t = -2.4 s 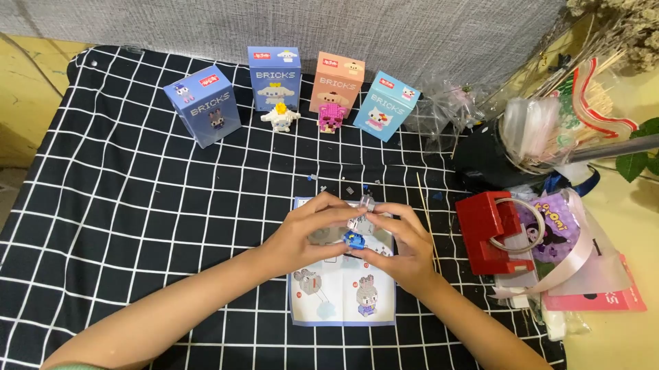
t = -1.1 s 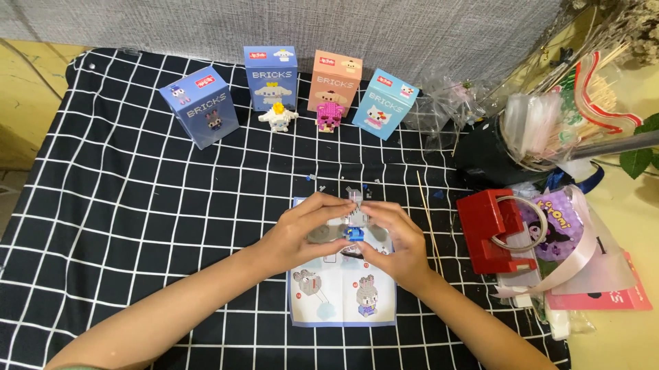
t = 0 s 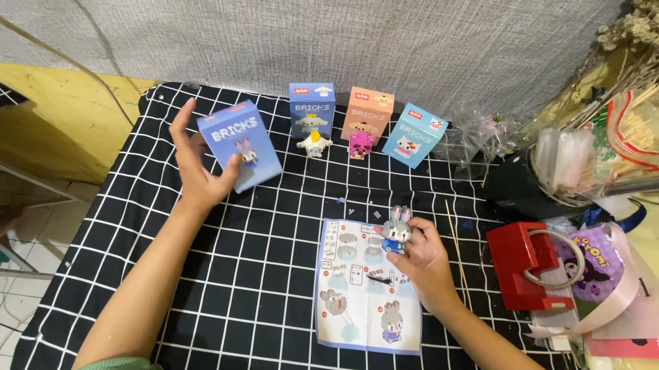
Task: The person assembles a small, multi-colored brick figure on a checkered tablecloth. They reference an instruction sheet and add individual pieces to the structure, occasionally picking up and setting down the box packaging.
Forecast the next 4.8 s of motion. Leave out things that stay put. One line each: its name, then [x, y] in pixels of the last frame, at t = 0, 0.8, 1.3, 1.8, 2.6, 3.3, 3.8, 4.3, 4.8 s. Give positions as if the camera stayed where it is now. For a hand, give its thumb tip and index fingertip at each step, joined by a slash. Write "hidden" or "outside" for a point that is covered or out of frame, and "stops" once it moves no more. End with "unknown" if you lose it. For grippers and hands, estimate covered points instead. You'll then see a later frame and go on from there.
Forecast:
gray and blue brick rabbit figure: [396, 231] [391, 249] [408, 252] [409, 289] [415, 288] [416, 310] stops
blue BRICKS box with rabbit picture: [241, 146] [338, 225] [341, 237] [336, 226] [332, 221] stops
left hand: [236, 152]/[192, 105] [333, 230]/[328, 189] [335, 244]/[333, 201] [330, 229]/[329, 183] [365, 347]/[376, 340] [361, 347]/[380, 335] [361, 355]/[380, 336] [376, 326]/[360, 334] [324, 265]/[323, 176]
right hand: [388, 256]/[402, 225] [380, 275]/[404, 234] [400, 273]/[422, 238] [421, 311]/[415, 280] [423, 317]/[422, 280] [422, 344]/[425, 310] [424, 344]/[424, 307] [423, 343]/[423, 309] [419, 343]/[417, 301]

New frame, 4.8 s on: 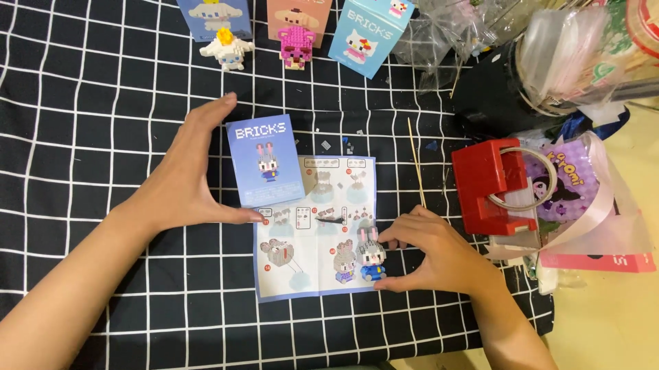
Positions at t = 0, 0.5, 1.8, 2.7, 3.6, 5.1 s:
gray and blue brick rabbit figure: [371, 257] [370, 256] [362, 263] [379, 256] [353, 251] [368, 237]
blue BRICKS box with rabbit picture: [266, 161] [265, 163] [267, 164] [304, 204] [325, 231] [321, 226]
left hand: [258, 224]/[235, 101] [260, 225]/[241, 108] [260, 222]/[245, 113] [290, 260]/[280, 179] [309, 284]/[313, 218] [305, 288]/[301, 218]
right hand: [378, 293]/[375, 247] [375, 291]/[376, 247] [375, 264]/[374, 257] [381, 273]/[390, 241] [361, 268]/[363, 239] [376, 244]/[372, 225]

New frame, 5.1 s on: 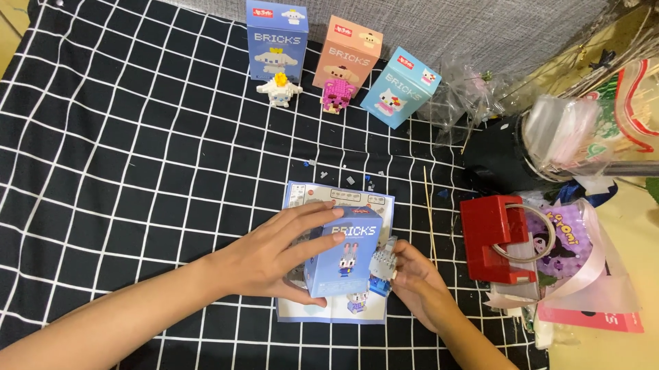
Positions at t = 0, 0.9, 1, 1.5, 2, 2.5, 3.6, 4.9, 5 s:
gray and blue brick rabbit figure: [383, 268] [386, 264] [385, 267] [378, 290] [377, 302] [378, 300] [371, 212] [369, 223] [369, 224]
blue BRICKS box with rabbit picture: [343, 252] [313, 213] stops
left hand: [328, 306]/[340, 239] [320, 272]/[330, 200] [341, 281]/[345, 249] [366, 295]/[374, 274] [360, 300]/[369, 287] [363, 303]/[370, 289] [355, 216]/[370, 183] [361, 240]/[360, 214] [360, 239]/[359, 214]
right hand: [391, 275]/[388, 257] [393, 279]/[398, 256] [393, 281]/[399, 260] [385, 311]/[393, 282] [388, 320]/[391, 290] [387, 317]/[393, 288] [375, 241]/[382, 224] [373, 248]/[383, 236] [374, 248]/[384, 236]

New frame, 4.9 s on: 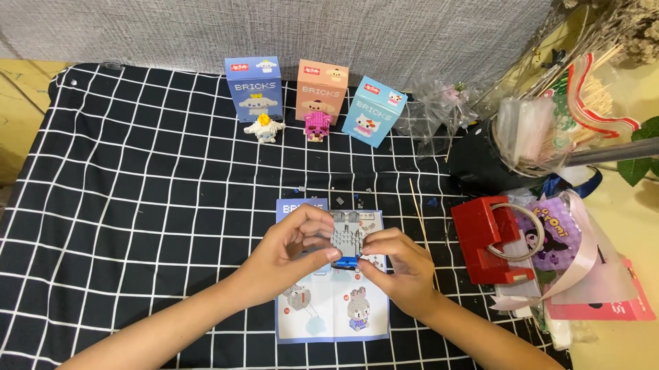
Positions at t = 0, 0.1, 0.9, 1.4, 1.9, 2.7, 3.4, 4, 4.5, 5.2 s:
gray and blue brick rabbit figure: [347, 241] [347, 241] [350, 237] [352, 239] [353, 239] [356, 252] [347, 239] [343, 236] [332, 243] [333, 243]
left hand: [337, 257]/[334, 233] [337, 256]/[334, 232] [322, 224]/[340, 227] [335, 248]/[338, 235] [333, 247]/[340, 238] [339, 261]/[341, 232] [331, 250]/[330, 213] [280, 288]/[290, 172] [285, 278]/[316, 193] [288, 281]/[317, 193]
right hand: [357, 263]/[363, 251] [358, 263]/[364, 251] [356, 265]/[366, 247] [354, 272]/[362, 245] [356, 270]/[360, 245] [368, 261]/[344, 269] [351, 273]/[360, 228] [347, 265]/[354, 227] [338, 272]/[343, 233] [336, 274]/[343, 233]

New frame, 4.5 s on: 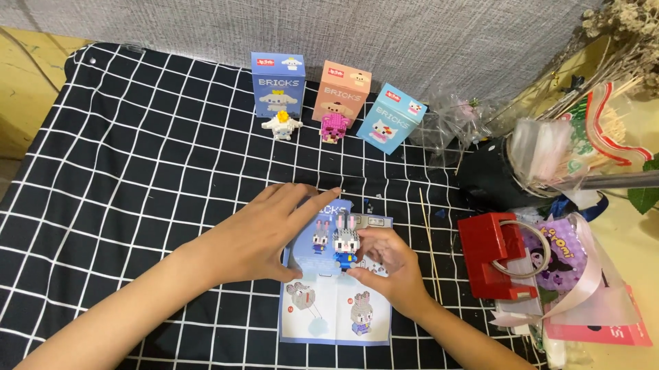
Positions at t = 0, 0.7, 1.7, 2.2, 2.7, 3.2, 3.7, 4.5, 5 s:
gray and blue brick rabbit figure: [346, 244] [346, 244] [356, 230] [349, 233] [335, 249] [339, 252] [344, 246] [338, 257] [340, 258]
blue BRICKS box with rabbit picture: [320, 236] [320, 238] [310, 195] [286, 149] [287, 150] [288, 149] [286, 146] stops
left hand: [296, 275]/[337, 193] [298, 279]/[339, 193] [293, 241]/[315, 153] [266, 180]/[288, 139] [273, 183]/[283, 143] [274, 176]/[281, 153] [273, 173]/[280, 150] [270, 166]/[277, 146] [308, 234]/[307, 230]
right hand: [349, 274]/[357, 235] [346, 275]/[357, 235] [355, 262]/[366, 225] [349, 265]/[360, 228] [341, 279]/[347, 247] [344, 269]/[352, 255] [345, 264]/[349, 233] [343, 274]/[338, 243] [378, 240]/[369, 226]

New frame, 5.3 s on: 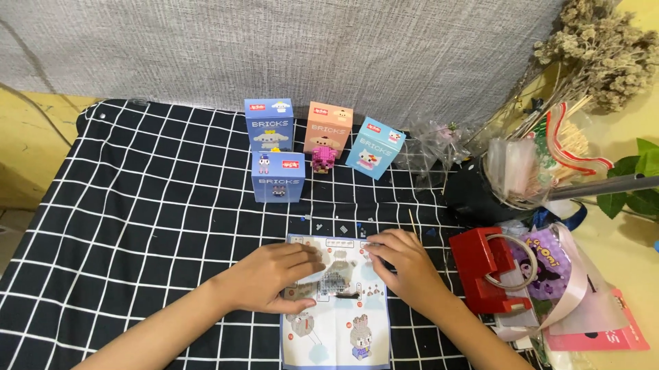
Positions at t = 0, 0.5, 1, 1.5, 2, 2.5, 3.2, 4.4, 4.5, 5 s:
gray and blue brick rabbit figure: [334, 283] [334, 283] [334, 283] [332, 285] [323, 268] [323, 276] [317, 264] stops
small loose gray and blue bricks: [343, 227] [350, 226] [356, 225] stops
left hand: [313, 304]/[321, 268] [315, 307]/[319, 272] [315, 312]/[318, 272] [334, 313]/[342, 270] [325, 280]/[311, 275] [324, 285]/[302, 278] [315, 269]/[319, 269] [315, 271]/[323, 235] [321, 288]/[324, 231] [318, 279]/[328, 246]
right hand: [371, 260]/[363, 250] [328, 237]/[305, 227] [357, 238]/[347, 230] [369, 239]/[363, 217] [369, 230]/[359, 221] [359, 237]/[354, 227] [340, 269]/[338, 253] [340, 272]/[342, 256] [340, 270]/[343, 255] [337, 274]/[342, 235]

